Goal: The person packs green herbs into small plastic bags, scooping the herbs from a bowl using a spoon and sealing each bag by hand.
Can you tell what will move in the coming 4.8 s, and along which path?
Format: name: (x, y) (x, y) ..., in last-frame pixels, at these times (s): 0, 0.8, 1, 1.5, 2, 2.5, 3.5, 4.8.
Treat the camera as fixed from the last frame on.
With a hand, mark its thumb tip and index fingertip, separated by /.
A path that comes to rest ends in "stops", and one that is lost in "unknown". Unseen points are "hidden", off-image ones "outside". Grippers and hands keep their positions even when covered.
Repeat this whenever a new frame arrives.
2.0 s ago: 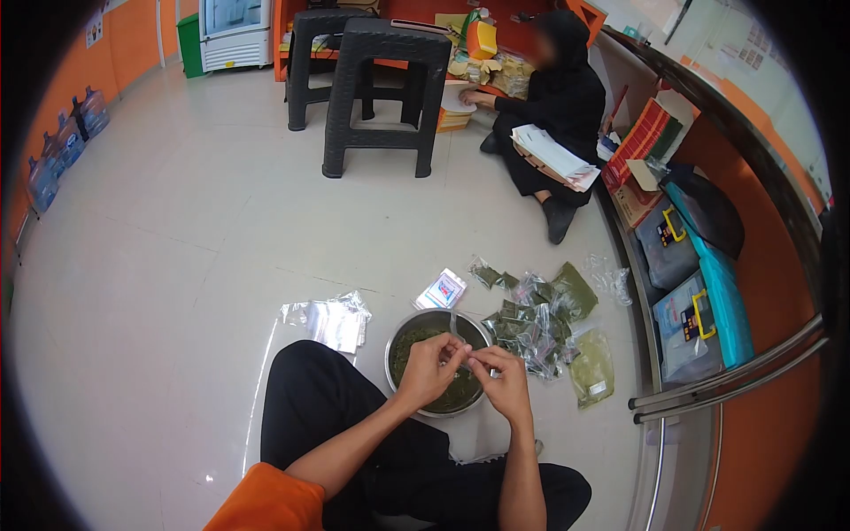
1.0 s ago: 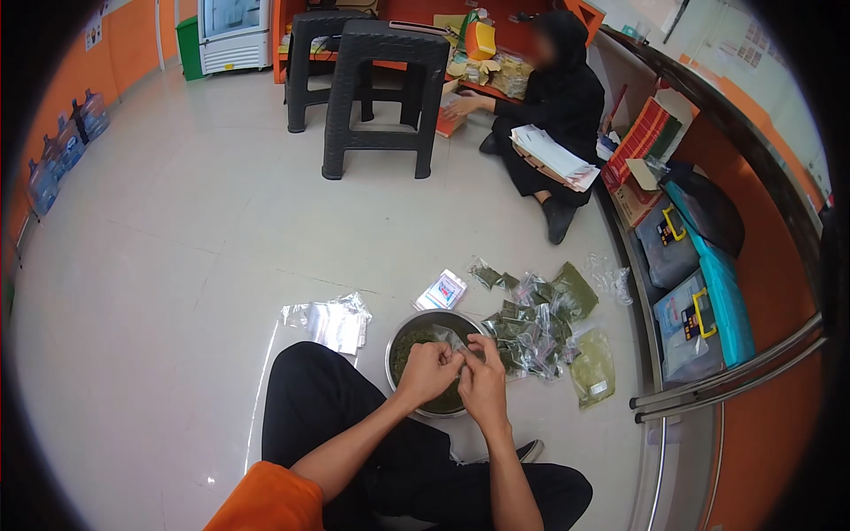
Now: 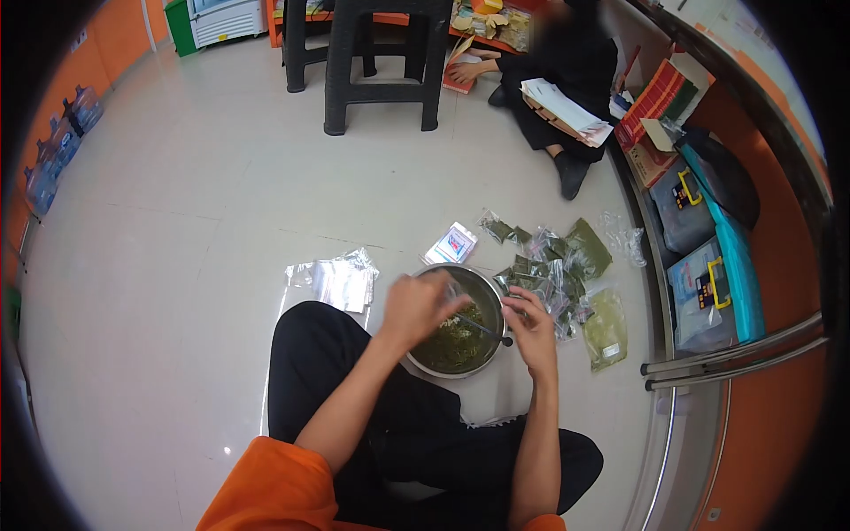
small clear plastic bag: (452, 292) (424, 284) (424, 286) (420, 291) (410, 279) (421, 280) (452, 305) (451, 296)
dark long-handled spoon: (478, 328) (453, 320) (492, 309) (464, 335) (489, 326) (487, 325) (487, 322) (487, 299)
left hand: (465, 300)/(444, 289) (447, 279)/(425, 287) (448, 277)/(427, 283) (445, 270)/(428, 276) (427, 261)/(412, 272) (440, 271)/(415, 274) (449, 319)/(454, 292) (462, 309)/(448, 286)
right hand: (501, 312)/(501, 302) (486, 339)/(472, 322) (511, 334)/(506, 317) (480, 342)/(471, 336) (511, 342)/(506, 348) (509, 341)/(503, 348) (517, 335)/(515, 335) (519, 323)/(517, 315)

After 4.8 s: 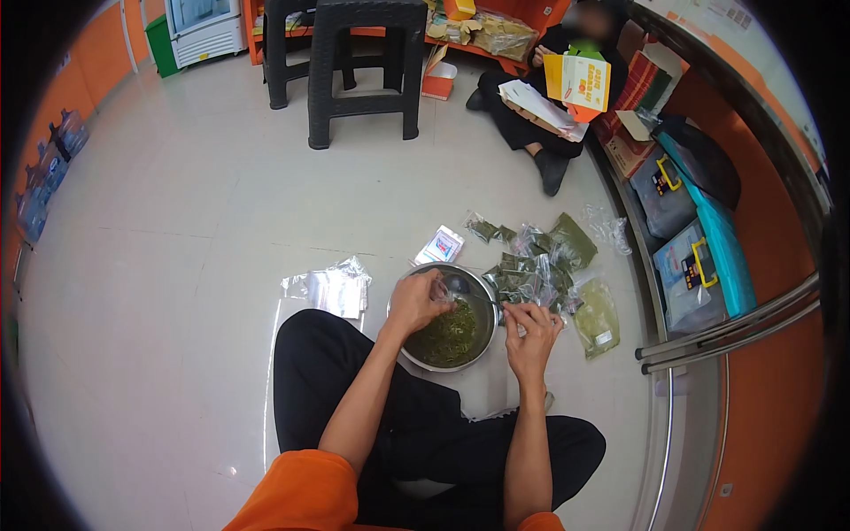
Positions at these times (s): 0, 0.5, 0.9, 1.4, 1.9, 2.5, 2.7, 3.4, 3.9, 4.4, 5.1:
small clear plastic bag: (442, 295) (449, 303) (463, 317) (469, 319) (466, 320) (473, 313) (472, 314) (473, 316) (471, 317) (471, 314) (546, 289)
dark long-handled spoon: (477, 295) hidden hidden hidden hidden hidden hidden hidden hidden (469, 331) (469, 331)
left hand: (454, 307)/(439, 286) (468, 295)/(456, 300) (470, 314)/(461, 311) (470, 320)/(465, 315) (469, 317)/(468, 314) (466, 306)/(466, 306) (465, 304)/(462, 302) (473, 309)/(470, 306) (470, 307)/(467, 302) (471, 304)/(466, 287) (358, 286)/(351, 279)
right hand: (509, 315)/(507, 307) (466, 317)/(465, 309) (476, 315)/(475, 311) (478, 317)/(476, 315) (475, 318)/(474, 317) (483, 314)/(483, 312) (481, 314)/(481, 312) (478, 316)/(478, 314) (476, 317)/(478, 313) (481, 321)/(483, 316) (540, 306)/(547, 300)

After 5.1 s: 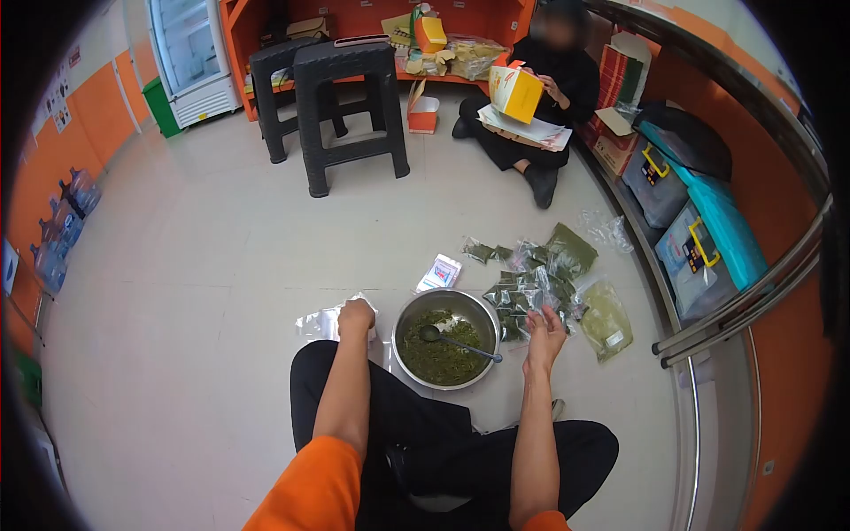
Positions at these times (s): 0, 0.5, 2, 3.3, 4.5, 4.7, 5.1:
small clear plastic bag: (359, 311) (358, 308) (464, 331) (469, 328) (479, 342) (489, 348) (490, 355)
left hand: (365, 318)/(359, 313) (360, 311)/(357, 309) (441, 314)/(455, 324) (481, 335)/(482, 337) (487, 357)/(478, 365) (494, 378)/(489, 370) (480, 375)/(488, 349)
right hand: (534, 316)/(543, 309) (540, 316)/(541, 309) (485, 346)/(484, 333) (482, 345)/(483, 332) (494, 357)/(484, 344) (493, 356)/(492, 341) (479, 372)/(473, 362)

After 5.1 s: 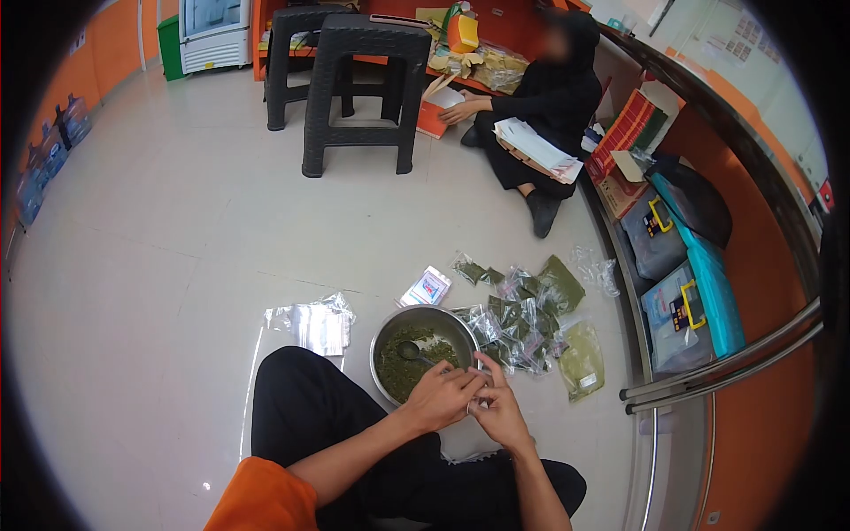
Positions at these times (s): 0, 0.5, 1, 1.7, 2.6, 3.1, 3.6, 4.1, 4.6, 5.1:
small clear plastic bag: (478, 390) (481, 391) (482, 385) (494, 376) (491, 393) (487, 391) (483, 386) (405, 330) (390, 335) (409, 339)
dark long-handled spoon: (424, 358) (424, 358) (424, 358) (424, 358) (424, 358) (424, 358) (424, 358) (446, 366) (431, 370) (450, 361)
left hand: (463, 409)/(478, 384) (467, 398)/(481, 380) (468, 402)/(485, 380) (473, 380)/(476, 353) (479, 402)/(499, 366) (468, 408)/(485, 384) (468, 396)/(478, 377) (427, 334)/(407, 323) (406, 327)/(384, 326) (433, 337)/(416, 339)
right hand: (463, 406)/(459, 396) (466, 401)/(462, 392) (464, 404)/(463, 397) (494, 391)/(489, 363) (475, 404)/(475, 386) (464, 407)/(467, 398) (461, 401)/(459, 387) (464, 370)/(469, 347) (451, 386)/(450, 375) (465, 387)/(450, 362)

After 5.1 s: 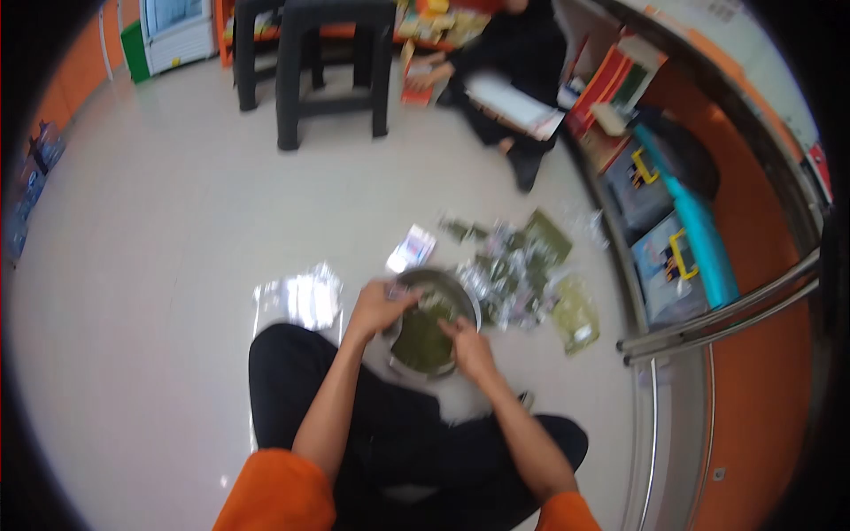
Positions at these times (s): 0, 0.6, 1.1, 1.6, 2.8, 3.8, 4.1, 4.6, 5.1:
small clear plastic bag: (396, 300) (394, 310) (393, 306) (387, 299) (374, 303) (376, 292) (376, 289) (399, 289) (418, 304)
dark long-handled spoon: (436, 316) (429, 326) (444, 336) (437, 335) (460, 329) (457, 329) (457, 330) (472, 317) (467, 315)
left hand: (419, 295)/(403, 299) (419, 284)/(409, 293) (413, 274)/(407, 283) (402, 268)/(398, 276) (385, 273)/(381, 282) (390, 265)/(373, 268) (399, 272)/(380, 275) (413, 296)/(396, 283) (418, 315)/(417, 291)
right hand: (458, 345)/(441, 320) (465, 345)/(444, 328) (478, 349)/(466, 339) (463, 343)/(448, 336) (484, 336)/(478, 340) (482, 334)/(479, 340) (484, 334)/(480, 340) (500, 326)/(494, 328) (499, 322)/(493, 321)

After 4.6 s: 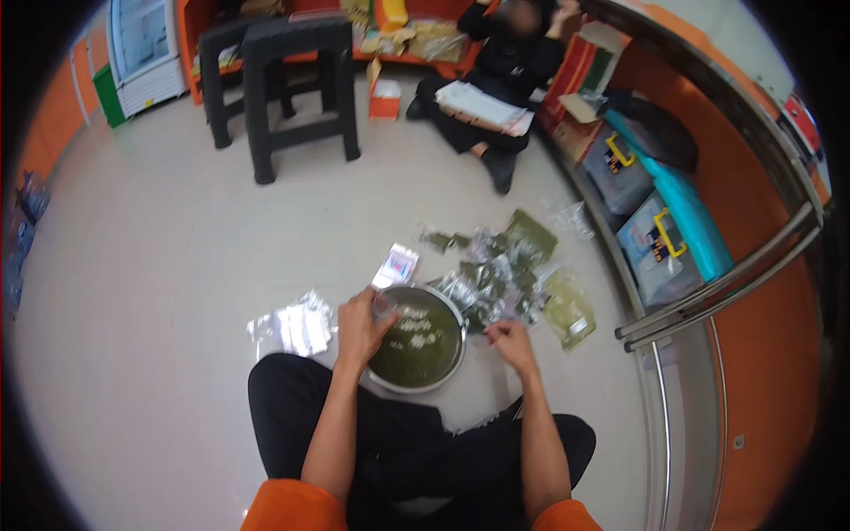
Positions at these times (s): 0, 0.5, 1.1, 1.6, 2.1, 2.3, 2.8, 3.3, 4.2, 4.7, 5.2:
small clear plastic bag: (384, 309) (406, 321) (427, 332) (425, 332) (417, 333) (415, 326) (392, 313) (428, 332) (431, 338) (437, 337) (439, 336)
dark long-handled spoon: (462, 327) (455, 326) (451, 331) (445, 330) (440, 329) (439, 325) (445, 330) hidden hidden hidden hidden
left hand: (399, 314)/(380, 303) (406, 331)/(402, 309) (421, 342)/(423, 317) (437, 342)/(424, 323) (432, 334)/(417, 316) (427, 329)/(410, 303) (415, 312)/(392, 298) (445, 325)/(435, 321) (442, 336)/(439, 334) (437, 332)/(438, 328) (435, 331)/(436, 325)
right hand: (491, 332)/(485, 334) (488, 329)/(482, 328) (471, 336)/(467, 329) (472, 344)/(461, 327) (477, 346)/(467, 327) (483, 338)/(474, 320) (467, 338)/(466, 332) (443, 337)/(446, 329) (448, 336)/(450, 332) stops

